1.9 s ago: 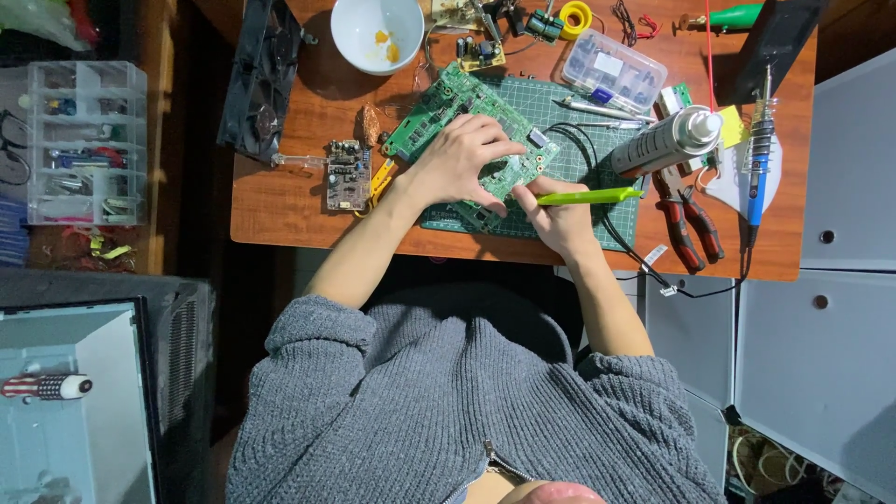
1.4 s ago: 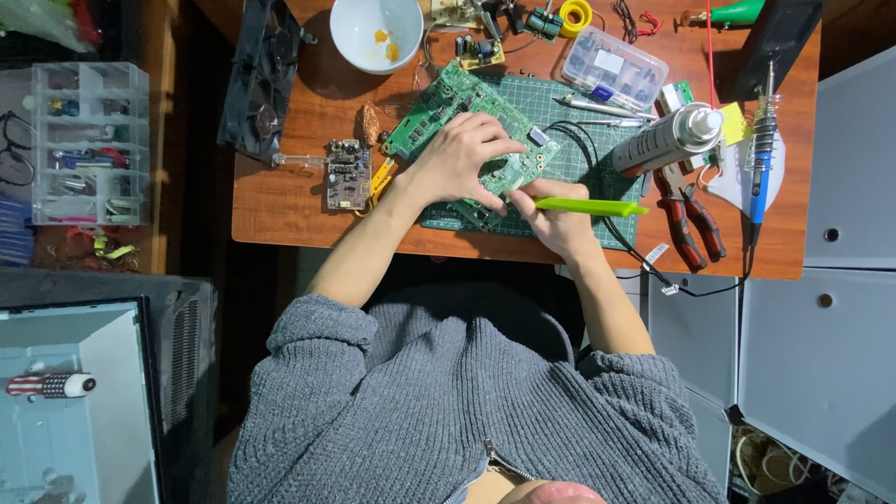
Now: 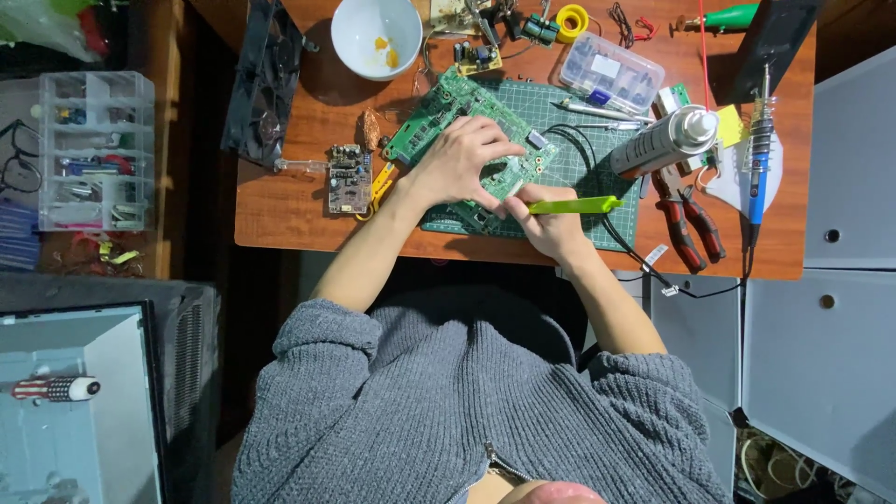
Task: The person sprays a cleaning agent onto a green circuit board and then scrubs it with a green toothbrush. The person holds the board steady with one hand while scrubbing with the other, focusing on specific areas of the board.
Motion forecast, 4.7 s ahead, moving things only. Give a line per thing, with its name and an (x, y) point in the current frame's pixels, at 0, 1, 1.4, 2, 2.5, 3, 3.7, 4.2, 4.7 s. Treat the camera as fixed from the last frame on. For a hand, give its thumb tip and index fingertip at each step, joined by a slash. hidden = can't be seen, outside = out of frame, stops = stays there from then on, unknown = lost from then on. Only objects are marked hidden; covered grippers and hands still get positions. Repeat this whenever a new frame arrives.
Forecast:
green toothbrush: (563, 207) (562, 202) (559, 195) (550, 211) (556, 197) (561, 198) (570, 204) (568, 202) (579, 189)
right hand: (502, 194)/(517, 215) (502, 193)/(522, 213) (509, 190)/(532, 218) (504, 196)/(535, 223) (516, 190)/(541, 223) (506, 192)/(535, 219) (497, 196)/(510, 207) (504, 193)/(504, 188) (519, 188)/(527, 205)

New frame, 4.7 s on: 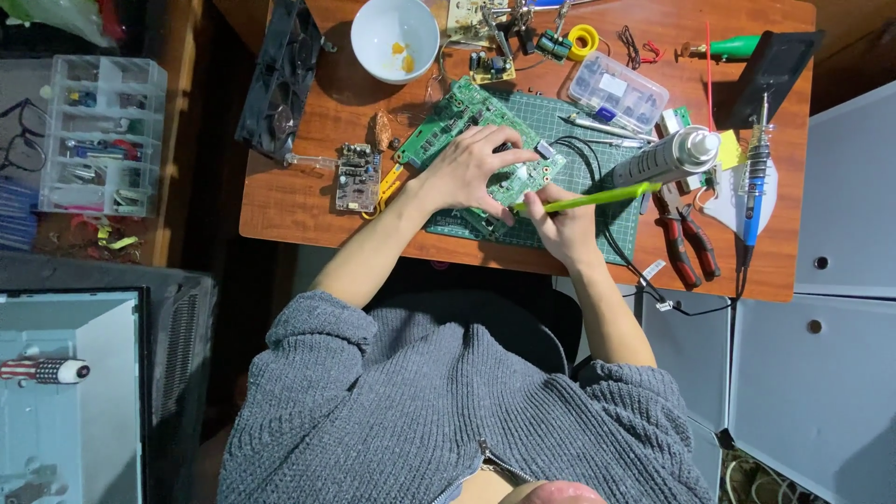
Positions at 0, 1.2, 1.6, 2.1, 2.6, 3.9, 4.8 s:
green toothbrush: (584, 200) (580, 199) (573, 206) (581, 201) (579, 230) (597, 218) (588, 224)
right hand: (526, 196)/(532, 213) (535, 191)/(541, 215) (520, 195)/(529, 207) (537, 195)/(543, 220) (522, 210)/(526, 215) (543, 204)/(546, 210) (536, 203)/(534, 204)

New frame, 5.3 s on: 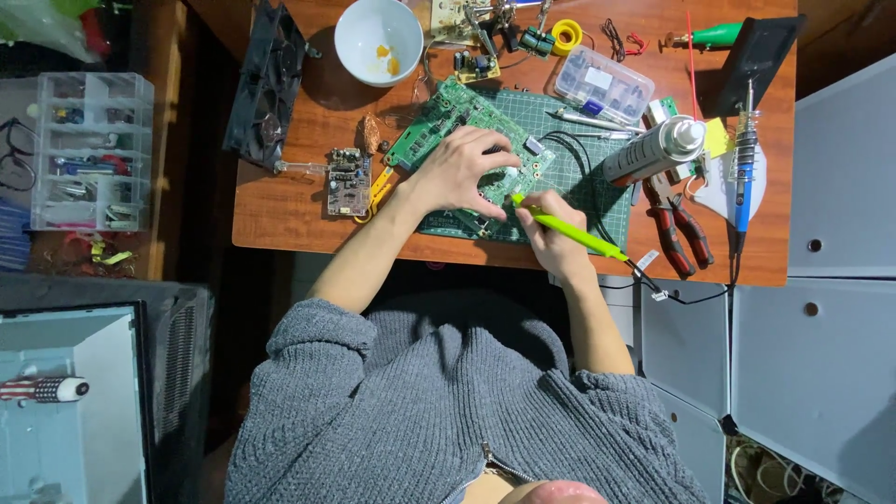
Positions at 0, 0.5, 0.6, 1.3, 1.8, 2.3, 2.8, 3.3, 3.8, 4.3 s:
green toothbrush: (568, 230) (577, 227) (563, 225) (578, 219) (571, 227) (583, 214) (572, 220) (590, 222) (569, 219) (585, 213)
right hand: (518, 206)/(520, 203) (527, 200)/(524, 199) (519, 201)/(517, 199) (527, 198)/(525, 197) (524, 200)/(520, 196) (535, 198)/(529, 201) (528, 199)/(525, 198) (545, 200)/(538, 200) (528, 199)/(528, 198) (542, 200)/(541, 201)

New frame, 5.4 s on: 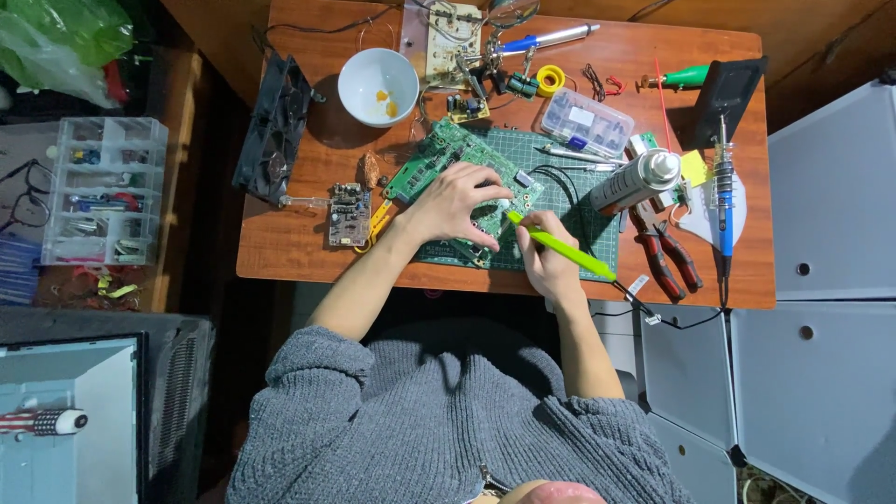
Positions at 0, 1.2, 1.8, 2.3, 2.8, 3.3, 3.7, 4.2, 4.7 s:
green toothbrush: (560, 248) (572, 244) (575, 246) (578, 243) (565, 247) (566, 246) (579, 239) (571, 244) (569, 243)
right hand: (521, 225)/(522, 224) (532, 223)/(532, 225) (533, 223)/(532, 224) (538, 223)/(535, 224) (529, 223)/(528, 223) (533, 223)/(529, 221) (541, 223)/(537, 224) (529, 223)/(529, 224) (527, 226)/(528, 227)

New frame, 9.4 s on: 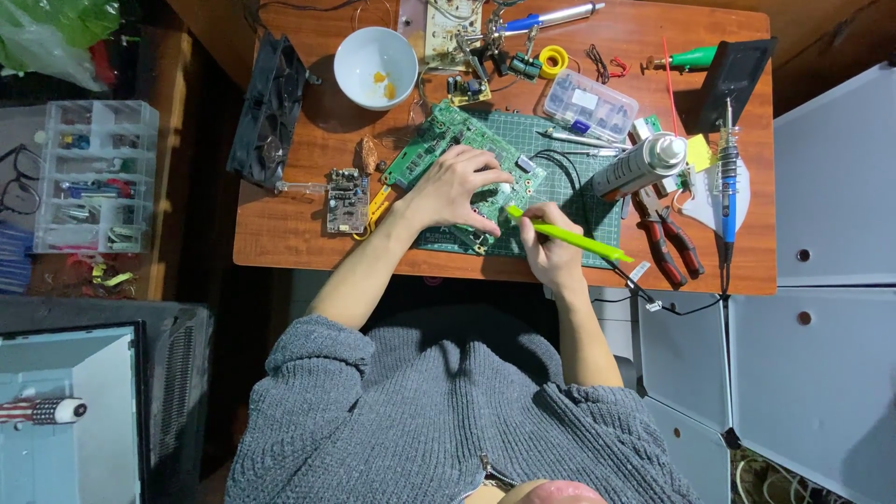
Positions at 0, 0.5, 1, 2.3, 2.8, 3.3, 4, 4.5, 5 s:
green toothbrush: (567, 237) (585, 226) (589, 230) (574, 238) (597, 241) (577, 228) (591, 225) (587, 222) (582, 218)
large green circuit board: (463, 175) (463, 177) (464, 176) (469, 183) (469, 173) (461, 160) (470, 173) (479, 171) (488, 163)
left hand: (501, 238)/(507, 183) (499, 238)/(508, 183) (509, 244)/(511, 176) (490, 249)/(467, 197) (487, 232)/(464, 196) (483, 223)/(460, 190) (488, 234)/(465, 197) (484, 235)/(470, 186) (476, 226)/(475, 177)
right hand: (523, 216)/(522, 218) (538, 216)/(537, 221) (544, 208)/(540, 212) (526, 218)/(523, 211) (555, 211)/(554, 200) (530, 208)/(529, 202) (540, 210)/(539, 211) (536, 214)/(535, 215) (528, 214)/(530, 220)

